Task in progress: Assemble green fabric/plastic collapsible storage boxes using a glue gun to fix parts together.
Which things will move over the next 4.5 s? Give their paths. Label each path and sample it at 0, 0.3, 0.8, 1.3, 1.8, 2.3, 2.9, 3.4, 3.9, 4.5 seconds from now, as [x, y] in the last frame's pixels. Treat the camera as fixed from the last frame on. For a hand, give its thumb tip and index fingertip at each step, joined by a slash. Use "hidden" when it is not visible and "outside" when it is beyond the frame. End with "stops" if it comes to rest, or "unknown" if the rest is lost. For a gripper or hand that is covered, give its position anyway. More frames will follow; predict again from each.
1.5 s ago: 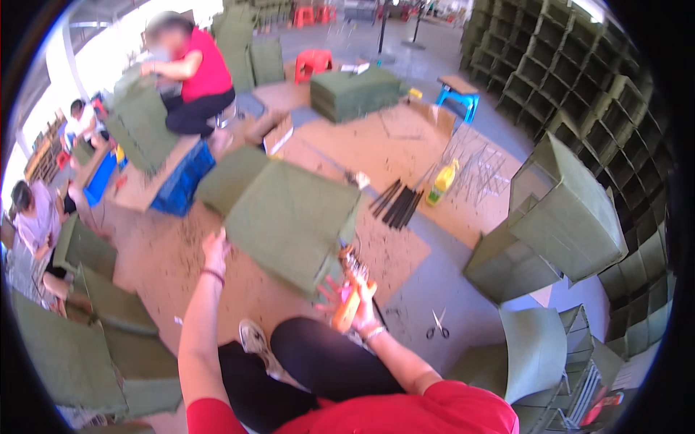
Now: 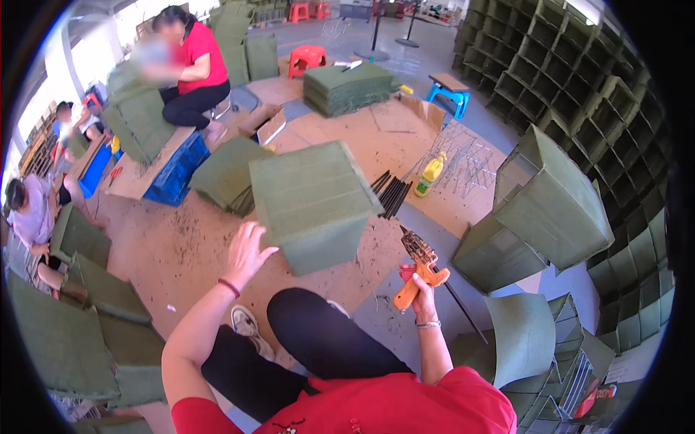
orange hot glue gun: [420, 266] [393, 267] [328, 262] [318, 257] [318, 257] [316, 258] [317, 257] [320, 259] [326, 257] [334, 256]
left hand: [270, 245]/[261, 233] [268, 242]/[272, 231] [272, 237]/[273, 233] [270, 229]/[271, 225] stops
right hand: [414, 273]/[414, 261] [388, 285]/[385, 274] [327, 286]/[324, 268] [313, 278]/[316, 264] [313, 277]/[317, 266] [311, 279]/[316, 267] [313, 279]/[317, 271] [314, 280]/[319, 271] [317, 277]/[323, 272] [327, 273]/[327, 271]

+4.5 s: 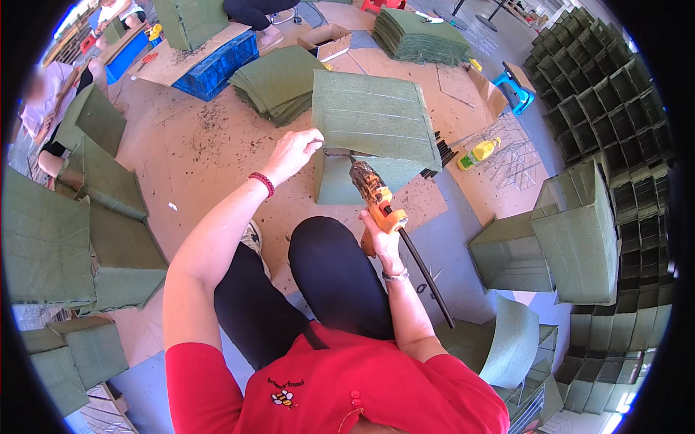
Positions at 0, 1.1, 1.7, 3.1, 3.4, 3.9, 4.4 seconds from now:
orange hot glue gun: [377, 199] [386, 200] [393, 200] [411, 203] [415, 203] [421, 204] [431, 205]
right hand: [364, 213]/[364, 212] [372, 214]/[374, 211] [378, 212]/[379, 211] [397, 211]/[400, 209] [400, 212]/[402, 210] [406, 211]/[409, 210] [416, 209]/[420, 208]

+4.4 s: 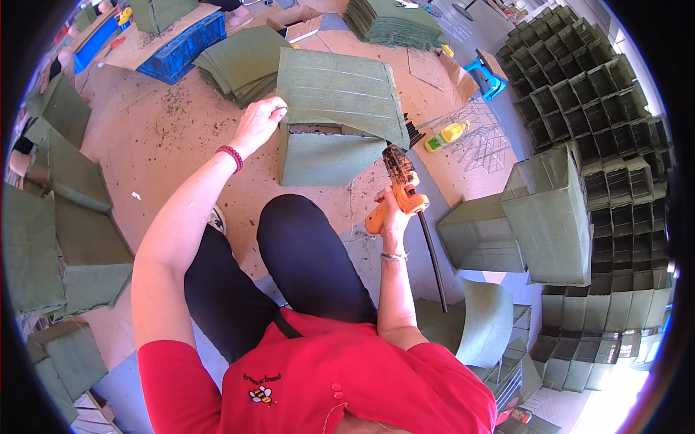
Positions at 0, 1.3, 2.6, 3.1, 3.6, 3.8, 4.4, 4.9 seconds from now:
green fabric-covered wire box: [336, 114] [317, 127] [316, 127] [319, 125] stops
orange hot glue gun: [401, 184] [425, 181] [414, 184] [411, 184] [409, 183] [409, 183] [404, 183] [402, 183]
left hand: [281, 111]/[280, 110] [290, 90]/[290, 90] [289, 91]/[291, 91] [294, 89]/[296, 89] stops
right hand: [385, 188]/[390, 187] [411, 183]/[411, 187] [401, 186]/[403, 187] [397, 186]/[399, 188] [394, 186]/[397, 188] [395, 186]/[397, 188] [391, 186]/[393, 189] [388, 187]/[388, 191]

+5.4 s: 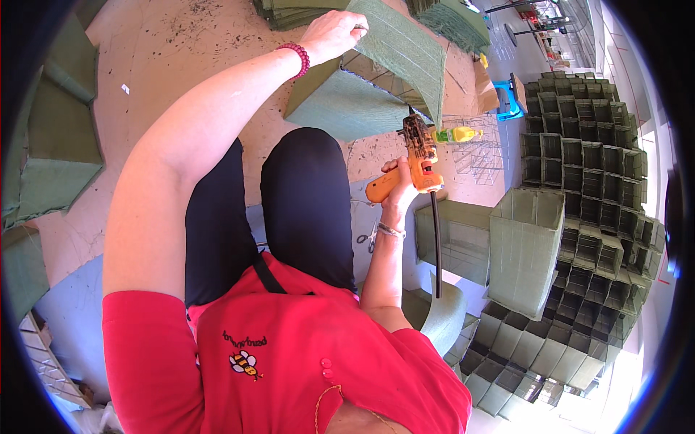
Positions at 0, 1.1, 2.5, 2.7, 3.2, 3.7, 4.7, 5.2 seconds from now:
orange hot glue gun: [417, 159] [410, 154] [401, 147] [401, 148] [395, 144] [390, 140] [381, 133] [384, 132]
right hand: [402, 158]/[402, 161] [394, 155]/[394, 157] [384, 150]/[386, 151] [384, 150]/[383, 151] [377, 148]/[378, 150] [372, 147]/[374, 148] [361, 142]/[362, 145] [362, 141]/[363, 145]

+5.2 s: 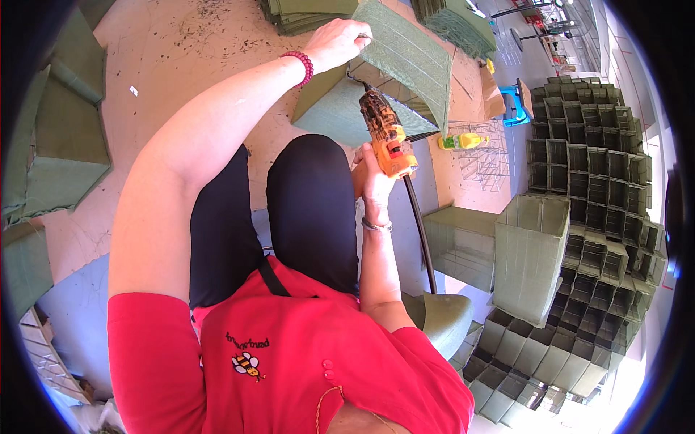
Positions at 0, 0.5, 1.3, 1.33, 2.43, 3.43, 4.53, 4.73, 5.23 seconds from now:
orange hot glue gun: [387, 137] [382, 135] [385, 161] [387, 168] [386, 158] [396, 172] stops
left hand: [364, 38]/[365, 38] [366, 39]/[366, 38] [354, 44]/[353, 43] [353, 47]/[352, 47] [316, 80]/[327, 78] [358, 114]/[354, 120] [391, 118]/[387, 124] stops
right hand: [365, 146]/[366, 149] [361, 145]/[362, 149] [369, 169]/[367, 161] [374, 177]/[372, 167] [398, 156]/[395, 149] [425, 145]/[405, 142] [413, 130]/[411, 128] [412, 130]/[411, 126] [401, 124]/[398, 126]

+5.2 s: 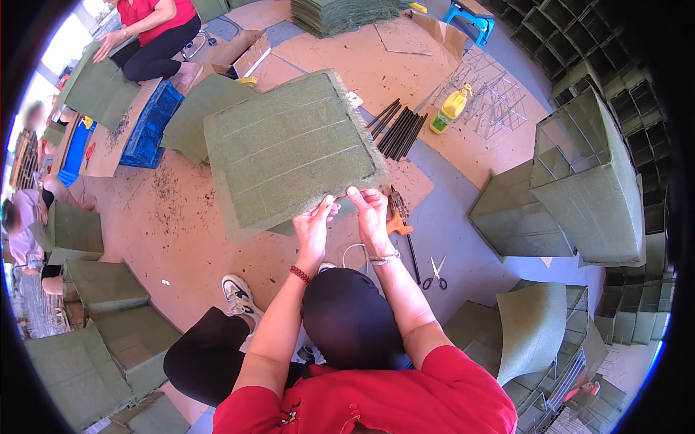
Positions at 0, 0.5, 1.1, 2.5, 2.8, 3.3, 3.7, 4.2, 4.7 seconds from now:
left hand: [329, 199]/[333, 199] [329, 198]/[332, 198] [329, 197]/[333, 198] [311, 201]/[316, 202] [298, 205]/[303, 206] [293, 209]/[297, 209] [286, 211]/[290, 210] [275, 215]/[279, 214] [260, 223]/[266, 223]
right hand: [349, 190]/[348, 194] [359, 188]/[356, 190] [345, 192]/[344, 194] [321, 197]/[323, 200] [321, 195]/[323, 201] [309, 201]/[312, 206] [299, 207]/[301, 210] [289, 213]/[292, 215] [282, 212]/[286, 218]

